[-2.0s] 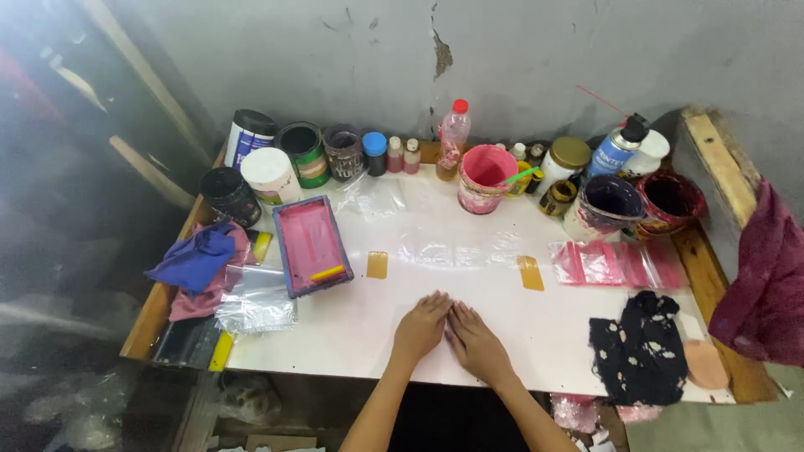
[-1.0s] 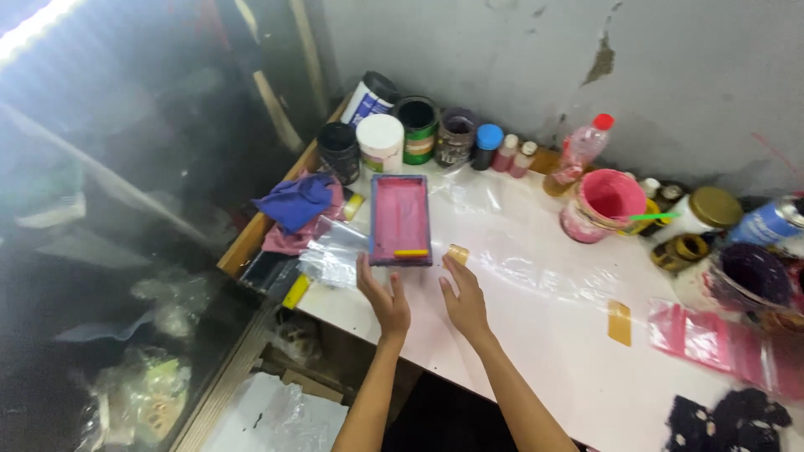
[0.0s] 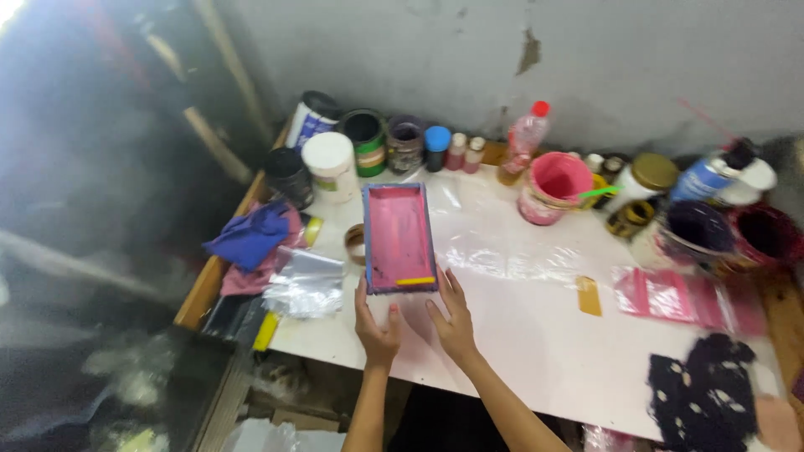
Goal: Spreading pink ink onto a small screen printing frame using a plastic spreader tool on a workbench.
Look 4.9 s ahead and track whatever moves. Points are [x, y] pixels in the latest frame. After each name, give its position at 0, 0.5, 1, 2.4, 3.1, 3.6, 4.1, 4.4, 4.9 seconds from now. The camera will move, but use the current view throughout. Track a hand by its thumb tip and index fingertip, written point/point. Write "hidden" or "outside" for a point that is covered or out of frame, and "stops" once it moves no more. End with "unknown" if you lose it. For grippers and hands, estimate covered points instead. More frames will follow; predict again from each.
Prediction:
small blue screen printing frame with pink ink: [400, 237] [555, 281] [569, 275] stops
yellow plastic spreader: [416, 281] [567, 327] [584, 316] [586, 313] [586, 313] [586, 313] [582, 312] [581, 304] [587, 284]
left hand: [393, 304]/[361, 280] [533, 322]/[521, 303] [552, 316]/[544, 307] [548, 311]/[546, 292] [551, 314]/[546, 294] [571, 328]/[553, 280] [582, 323]/[552, 265] stops
right hand: [429, 303]/[439, 268] [579, 343]/[584, 331] [602, 328]/[607, 314] [604, 325]/[610, 309] [612, 330]/[621, 309] [594, 318]/[597, 298] [582, 317]/[576, 310] [584, 308]/[577, 305] [587, 290]/[583, 287]

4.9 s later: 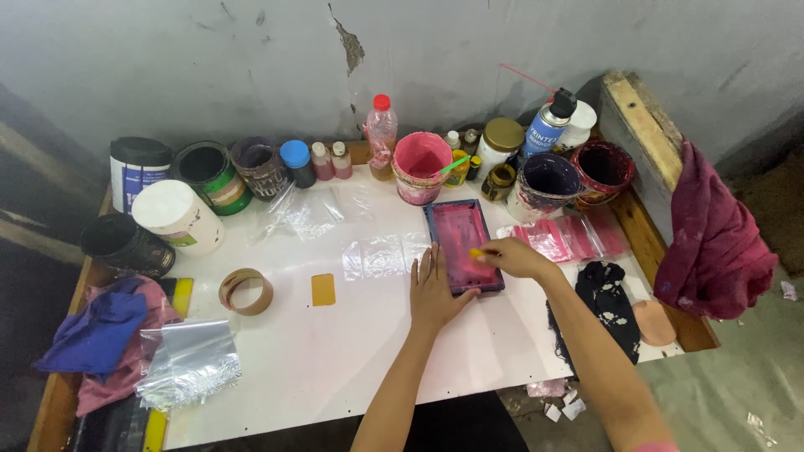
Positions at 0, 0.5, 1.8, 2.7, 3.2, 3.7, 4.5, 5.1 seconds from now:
yellow plastic spreader: [479, 254] [459, 230] [459, 220] [465, 269] [463, 217] [464, 228] [474, 253] [458, 242]
right hand: [480, 259]/[477, 257] [463, 232]/[456, 229] [459, 220]/[453, 218] [468, 292]/[463, 268] [465, 218]/[458, 217] [471, 230]/[463, 230] [475, 263]/[477, 263] [460, 240]/[463, 245]

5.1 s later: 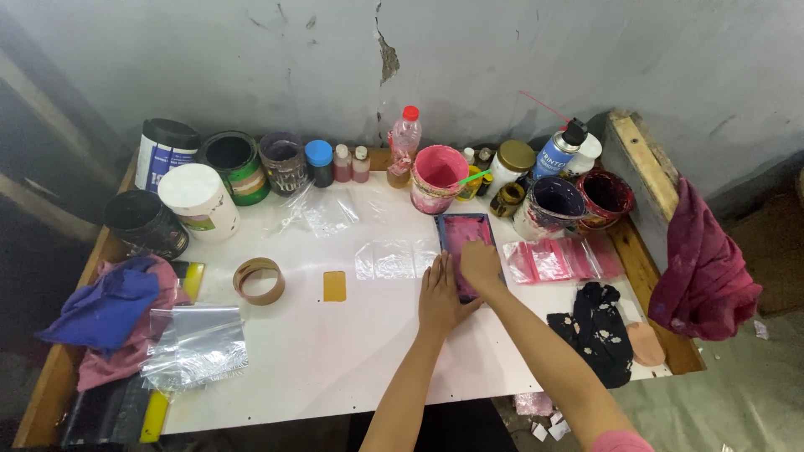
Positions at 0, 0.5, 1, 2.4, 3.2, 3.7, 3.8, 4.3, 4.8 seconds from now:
yellow plastic spreader: [466, 252] [465, 241] [462, 232] [462, 247] [466, 272] [465, 253] [465, 235] [459, 234] [463, 270]
left hand: [484, 304]/[450, 258] [485, 302]/[449, 258] [486, 302]/[449, 259] [489, 300]/[450, 257] [447, 256]/[440, 236] [446, 255]/[446, 233] stops
right hand: [468, 251]/[470, 255] [464, 240]/[473, 244] [453, 234]/[466, 242] [464, 251]/[461, 247] [473, 275]/[464, 270] [470, 258]/[465, 257] [467, 240]/[461, 239] [458, 234]/[451, 234] [469, 269]/[464, 271]

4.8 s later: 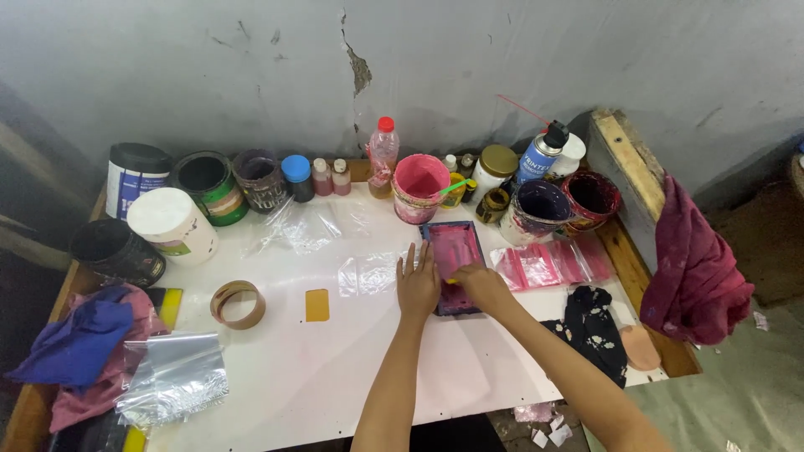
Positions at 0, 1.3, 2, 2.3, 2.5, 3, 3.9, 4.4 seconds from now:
yellow plastic spreader: [452, 280] [462, 271] [472, 260] [451, 262] [462, 247] [454, 243] [455, 271] [463, 278]
right hand: [458, 279]/[453, 282] [469, 268]/[460, 268] [466, 269]/[474, 271] [451, 269]/[457, 270] [457, 248]/[469, 254] [448, 243]/[454, 247] [463, 268]/[452, 268] [471, 278]/[462, 279]

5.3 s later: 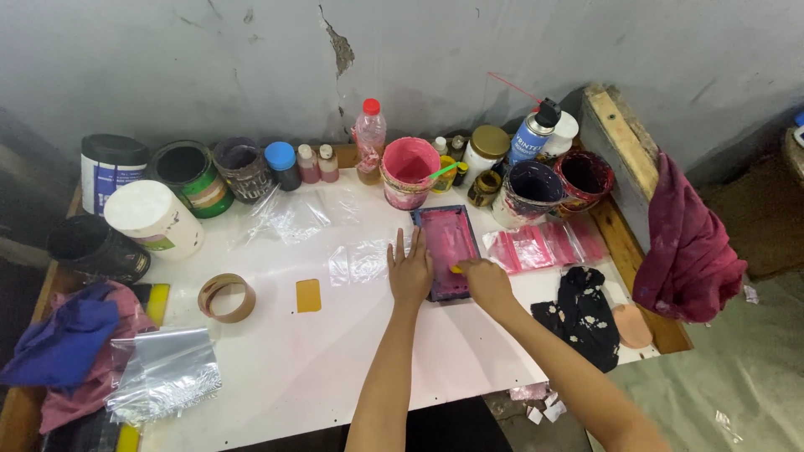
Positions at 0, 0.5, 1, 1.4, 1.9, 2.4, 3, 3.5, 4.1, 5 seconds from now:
yellow plastic spreader: [459, 269] [468, 247] [456, 239] [449, 232] [445, 227] [436, 218] [442, 249] [450, 275] [450, 272] [453, 250]
left hand: [427, 252]/[423, 230] [426, 252]/[423, 230] [426, 252]/[424, 230] [426, 252]/[423, 230] [425, 251]/[423, 229] [425, 252]/[422, 229] [426, 252]/[423, 229] [432, 249]/[424, 229] [468, 302]/[428, 253] [465, 296]/[427, 255]
right hand: [466, 274]/[458, 270] [465, 256]/[466, 256] [453, 245]/[465, 249] [446, 235]/[459, 239] [438, 229]/[449, 237] [432, 222]/[437, 224] [451, 244]/[439, 247] [459, 273]/[449, 273] [454, 273]/[447, 273] [458, 249]/[449, 246]

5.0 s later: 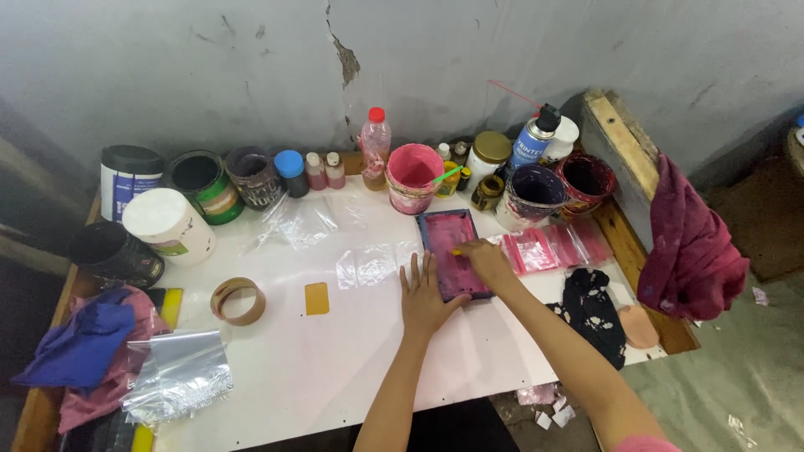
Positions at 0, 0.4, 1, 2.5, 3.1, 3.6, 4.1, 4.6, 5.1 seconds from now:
yellow plastic spreader: [459, 252] [466, 281] [457, 252] [448, 224] [451, 267] [457, 238] [442, 228] [448, 258] [459, 273]
right hand: [464, 251]/[454, 249] [475, 283]/[465, 283] [461, 258]/[467, 260] [449, 229]/[454, 230] [459, 272]/[453, 267] [462, 240]/[456, 241] [444, 230]/[441, 230] [454, 256]/[448, 258] [468, 278]/[457, 274]

